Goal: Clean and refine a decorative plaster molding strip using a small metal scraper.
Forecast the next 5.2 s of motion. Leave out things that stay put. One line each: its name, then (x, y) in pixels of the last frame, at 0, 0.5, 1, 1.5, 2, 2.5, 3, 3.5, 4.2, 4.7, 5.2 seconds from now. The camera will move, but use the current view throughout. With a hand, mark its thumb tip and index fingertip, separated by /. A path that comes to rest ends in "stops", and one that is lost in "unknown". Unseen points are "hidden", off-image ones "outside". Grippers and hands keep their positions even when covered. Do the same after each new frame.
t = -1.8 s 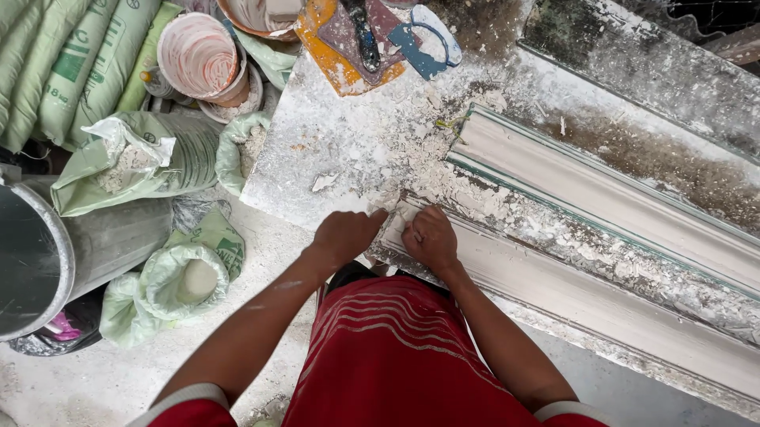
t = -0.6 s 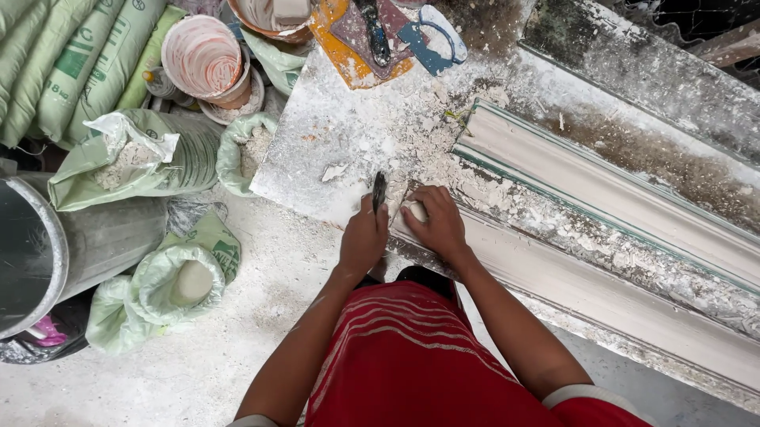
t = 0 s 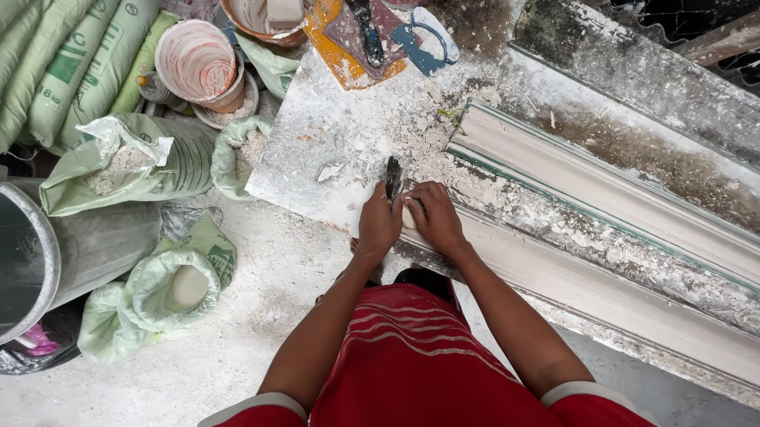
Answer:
small metal scraper: (392, 180) (392, 176) (359, 169) (384, 193) (377, 188) (397, 224) (395, 190) (401, 207) (404, 207) (372, 170) (431, 218)
left hand: (400, 195)/(392, 186) (404, 191)/(390, 183) (375, 179)/(367, 180) (385, 205)/(388, 209) (383, 203)/(389, 204) (393, 235)/(402, 209) (384, 213)/(389, 186) (406, 217)/(406, 198) (406, 214)/(409, 197) (373, 180)/(371, 172) (438, 222)/(436, 219)
right hand: (408, 202)/(408, 196) (409, 201)/(416, 199) (412, 197)/(421, 171) (398, 217)/(409, 182) (423, 211)/(424, 213) (420, 226)/(424, 228) (416, 227)/(423, 233) (415, 220)/(425, 220) (418, 224)/(425, 223) (417, 234)/(419, 220) (551, 279)/(587, 273)

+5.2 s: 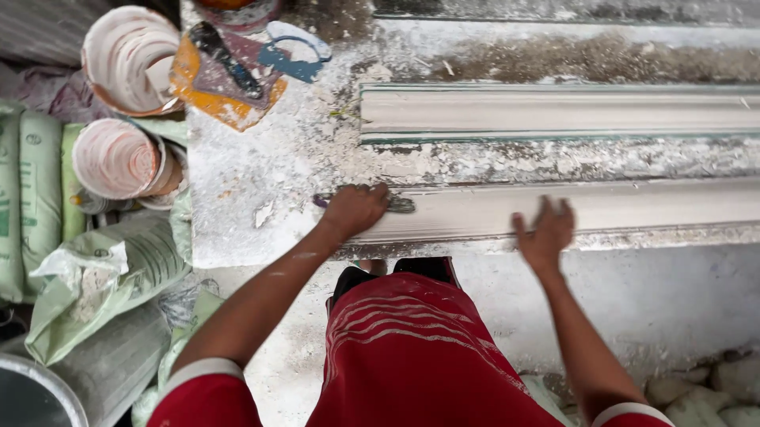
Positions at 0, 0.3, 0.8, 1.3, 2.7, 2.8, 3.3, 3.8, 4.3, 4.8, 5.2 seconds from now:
small metal scraper: (370, 203) (314, 202) (455, 206) (467, 195) (512, 214) (501, 211) (511, 220) (623, 174) (678, 172) (664, 167) (756, 145)
left hand: (378, 205)/(377, 202) (319, 205)/(331, 194) (460, 208)/(460, 199) (467, 198)/(466, 190) (521, 218)/(514, 211) (514, 214)/(510, 206) (511, 223)/(517, 218) (638, 186)/(627, 175) (688, 184)/(684, 174) (674, 173)/(677, 163) outside/(757, 138)
right hand: (514, 216)/(547, 197) (555, 228)/(612, 220) (550, 242)/(608, 234) (557, 225)/(613, 209) (553, 245)/(602, 235) (554, 246)/(602, 236) (569, 245)/(614, 235) (636, 254)/(645, 235) (747, 221)/(744, 226) (757, 201)/outside outside

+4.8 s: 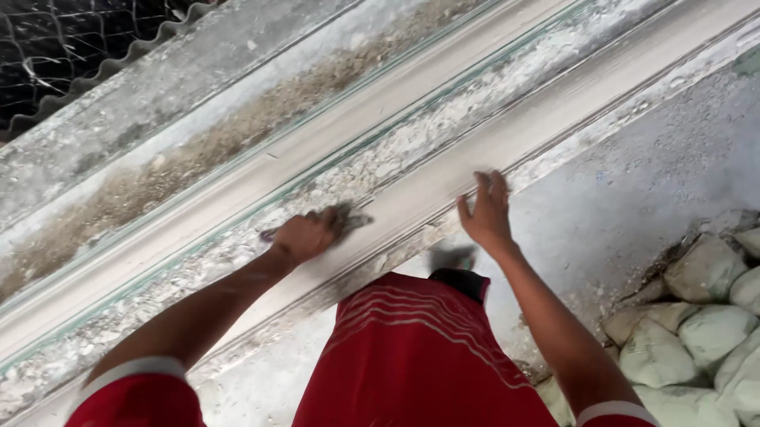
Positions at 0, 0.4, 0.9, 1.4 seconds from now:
small metal scraper: (323, 227) (459, 115) (375, 167) (499, 122)
left hand: (336, 227)/(343, 208) (465, 119)/(459, 105) (384, 171)/(381, 154) (510, 129)/(505, 123)
right hand: (461, 196)/(480, 170) (489, 198)/(492, 173) (521, 193)/(523, 189) (584, 208)/(581, 206)

